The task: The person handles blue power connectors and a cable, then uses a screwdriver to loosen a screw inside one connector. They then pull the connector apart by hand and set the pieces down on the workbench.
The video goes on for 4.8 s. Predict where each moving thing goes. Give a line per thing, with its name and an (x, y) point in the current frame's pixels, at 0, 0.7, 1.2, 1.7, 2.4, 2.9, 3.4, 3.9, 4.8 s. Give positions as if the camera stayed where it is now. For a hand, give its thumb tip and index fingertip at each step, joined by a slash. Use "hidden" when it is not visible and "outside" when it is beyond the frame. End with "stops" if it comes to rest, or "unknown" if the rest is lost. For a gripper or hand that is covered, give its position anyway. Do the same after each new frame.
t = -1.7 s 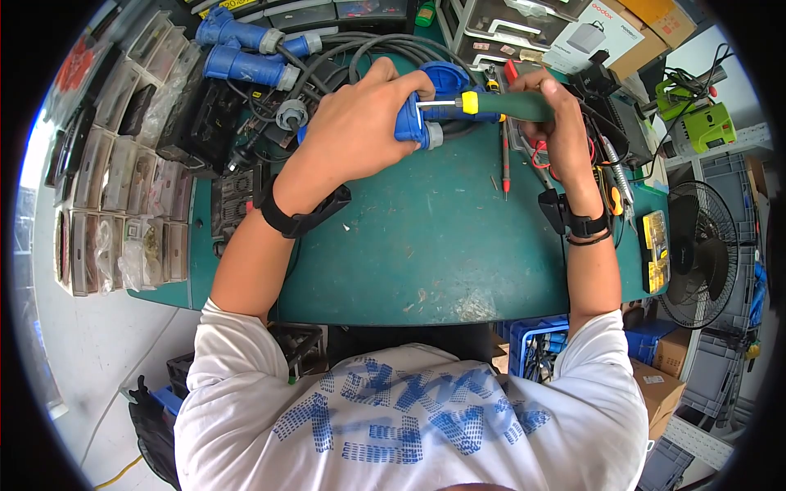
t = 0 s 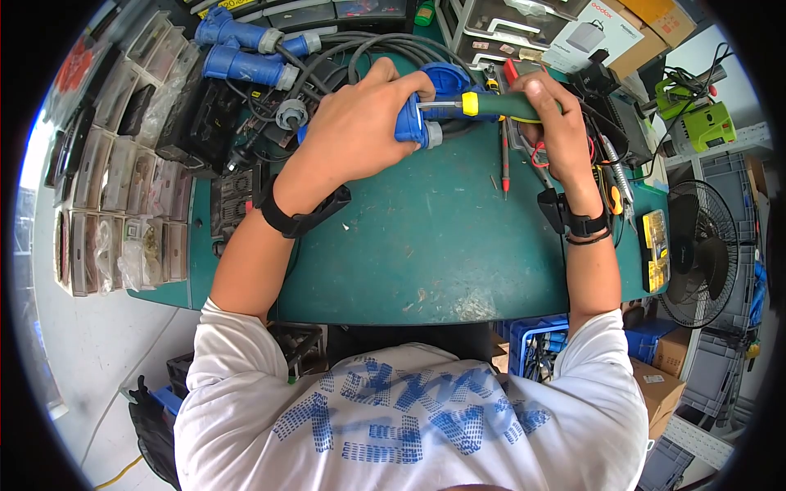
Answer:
green and yellow screwdriver: (490, 104) (535, 100) (537, 112) (500, 113) (494, 113) (493, 112) (491, 112) (490, 122) (498, 115)
blue power connector with hinged lid: (408, 119) (407, 108) (406, 106) (405, 103) (409, 110) (407, 109) (405, 105) (415, 121) (410, 113)
right hand: (519, 93)/(515, 88) (578, 94)/(565, 85) (588, 105)/(572, 90) (534, 109)/(530, 89) (541, 86)/(515, 101) (520, 107)/(514, 99) (518, 114)/(507, 91) (518, 100)/(498, 123) (524, 116)/(525, 66)

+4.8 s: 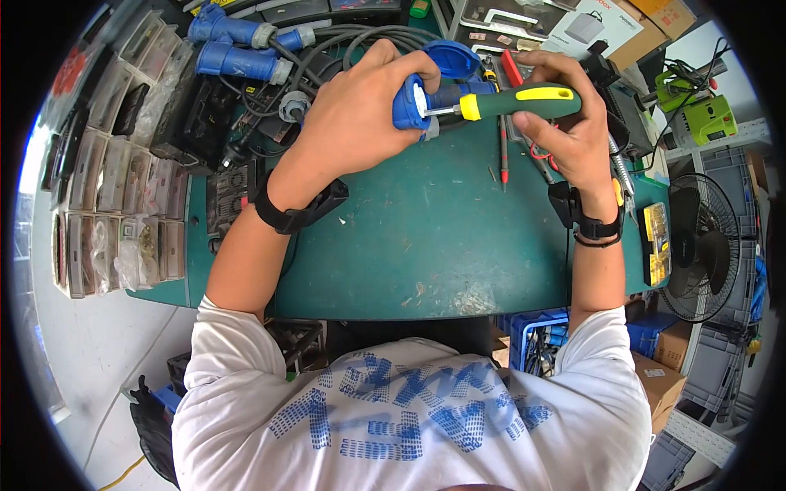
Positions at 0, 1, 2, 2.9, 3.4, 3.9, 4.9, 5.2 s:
right hand: (522, 105)/(522, 54) (514, 119)/(518, 80) (520, 91)/(507, 78) (519, 82)/(498, 82) (520, 84)/(505, 65) (518, 87)/(513, 64) (506, 96)/(509, 77) (505, 92)/(516, 59)

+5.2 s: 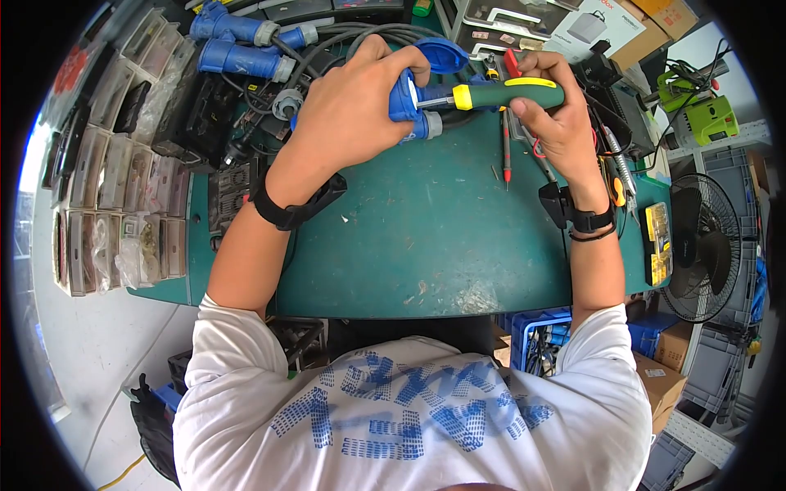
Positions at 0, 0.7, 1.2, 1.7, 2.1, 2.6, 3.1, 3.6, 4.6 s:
right hand: (509, 91)/(520, 58) (527, 80)/(524, 60) (527, 83)/(531, 69) (518, 85)/(524, 75) (525, 88)/(524, 80) (527, 84)/(518, 73) (529, 76)/(518, 77) stops

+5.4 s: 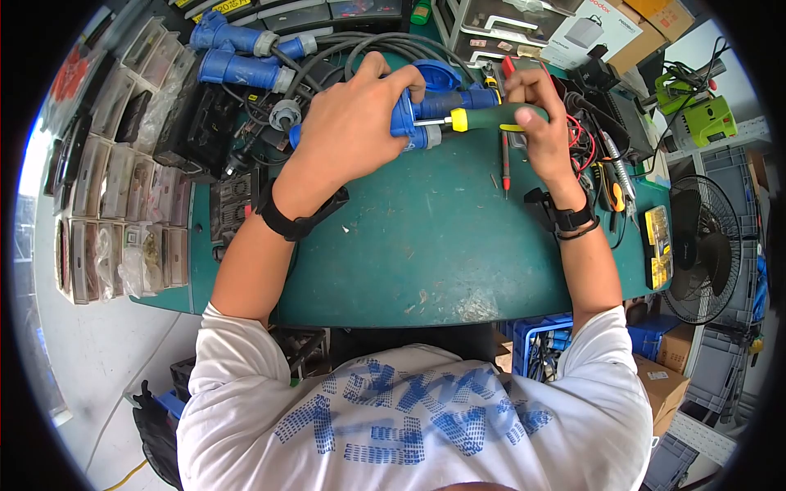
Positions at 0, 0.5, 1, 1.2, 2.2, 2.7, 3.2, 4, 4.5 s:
right hand: (515, 103)/(508, 90) (504, 97)/(499, 66) (508, 93)/(502, 83) (513, 96)/(511, 77) (512, 95)/(508, 85) (515, 92)/(515, 83) (501, 108)/(510, 86) (516, 96)/(505, 81) (527, 91)/(512, 82)

